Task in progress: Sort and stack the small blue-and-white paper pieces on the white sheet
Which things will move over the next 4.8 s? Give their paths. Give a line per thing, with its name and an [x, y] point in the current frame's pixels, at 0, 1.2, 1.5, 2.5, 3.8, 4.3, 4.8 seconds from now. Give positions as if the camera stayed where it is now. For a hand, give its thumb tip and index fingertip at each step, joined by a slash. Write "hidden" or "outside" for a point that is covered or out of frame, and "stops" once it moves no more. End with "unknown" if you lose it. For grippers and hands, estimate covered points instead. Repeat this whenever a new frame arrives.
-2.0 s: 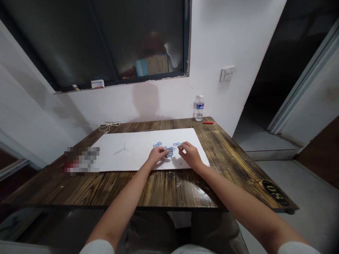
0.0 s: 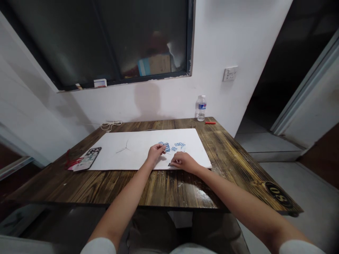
stack of blue-and-white paper pieces: [167, 147] [169, 149] [168, 147] [171, 150] [170, 150] [171, 151] [175, 156]
left hand: [167, 146]/[165, 149] [170, 148]/[167, 152] [168, 146]/[166, 150] [171, 149]/[169, 152] [171, 149]/[168, 151] [172, 150]/[169, 152] [175, 155]/[172, 158]
right hand: [170, 164]/[171, 165] [170, 169]/[169, 159] [171, 174]/[168, 163] [175, 152]/[176, 157] [185, 151]/[184, 153] [175, 151]/[177, 155] [176, 151]/[180, 156]

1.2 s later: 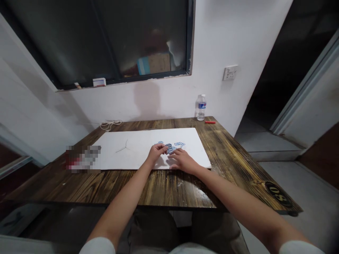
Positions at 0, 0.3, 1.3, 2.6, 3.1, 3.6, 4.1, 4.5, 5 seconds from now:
stack of blue-and-white paper pieces: [169, 148] [168, 147] [170, 150] [170, 150] [170, 151] [174, 156] [175, 156] [170, 149] [169, 149]
left hand: [169, 147]/[167, 151] [167, 145]/[165, 149] [170, 149]/[168, 152] [170, 148]/[168, 151] [171, 149]/[168, 152] [175, 155]/[172, 158] [175, 154]/[172, 157] [170, 147]/[168, 150] [170, 147]/[167, 150]
right hand: [169, 168]/[168, 159] [171, 173]/[168, 162] [174, 152]/[176, 157] [184, 151]/[184, 152] [175, 151]/[177, 155] [175, 150]/[180, 155] [177, 148]/[178, 153] [181, 154]/[180, 148] [183, 154]/[179, 151]

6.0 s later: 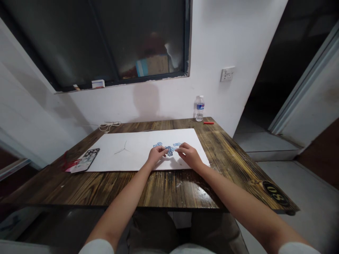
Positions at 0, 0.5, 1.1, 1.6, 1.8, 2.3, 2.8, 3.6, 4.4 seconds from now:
small blue-and-white paper piece: [181, 145] [181, 145] hidden hidden hidden [181, 152] [181, 153] [181, 150] [182, 150]
right hand: [179, 151]/[174, 152] [175, 154]/[173, 156] [174, 156]/[170, 153] [176, 157]/[178, 147] [177, 156]/[178, 151] [179, 155]/[180, 152] [183, 154]/[184, 155] [184, 153]/[182, 152] [185, 153]/[182, 152]

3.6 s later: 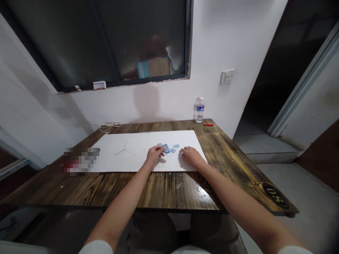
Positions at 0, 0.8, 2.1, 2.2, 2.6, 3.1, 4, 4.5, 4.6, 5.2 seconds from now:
stack of blue-and-white paper pieces: [166, 149] [166, 149] [175, 152] [178, 149] [180, 148] [180, 149] [175, 154] [173, 150] [173, 150] [179, 149]
left hand: [166, 147]/[164, 150] [166, 147]/[164, 150] [170, 152]/[169, 151] [165, 149]/[165, 149] [166, 155]/[167, 150] [166, 155]/[168, 154] [170, 153]/[171, 151] [174, 157]/[175, 158] [175, 159]/[176, 159] [169, 153]/[171, 151]
right hand: [184, 154]/[182, 154] [185, 154]/[182, 154] [175, 152]/[177, 154] [177, 149]/[180, 151] [179, 147]/[182, 150] [179, 148]/[181, 151] [174, 153]/[177, 156] [175, 151]/[177, 156] [175, 152]/[177, 156] [179, 147]/[180, 151]

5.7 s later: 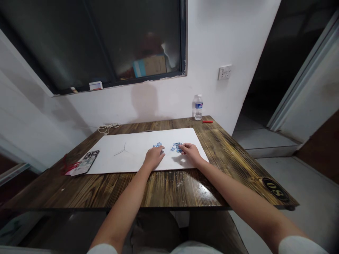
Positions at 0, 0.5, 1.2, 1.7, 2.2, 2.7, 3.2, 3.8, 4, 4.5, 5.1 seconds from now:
stack of blue-and-white paper pieces: [179, 147] [179, 148] [179, 148] [178, 149] [178, 149] [174, 154] [178, 148] stops
left hand: [164, 154]/[164, 149] [164, 154]/[165, 155] [162, 155]/[164, 156] [162, 155]/[165, 153] [164, 152]/[167, 149] [172, 154]/[170, 151] [166, 151]/[167, 148] [167, 155]/[166, 157] stops
right hand: [179, 145]/[180, 149] [179, 145]/[180, 150] [178, 146]/[180, 150] [178, 146]/[180, 150] [178, 147]/[179, 151] [173, 155]/[175, 157] [178, 148]/[179, 151] stops

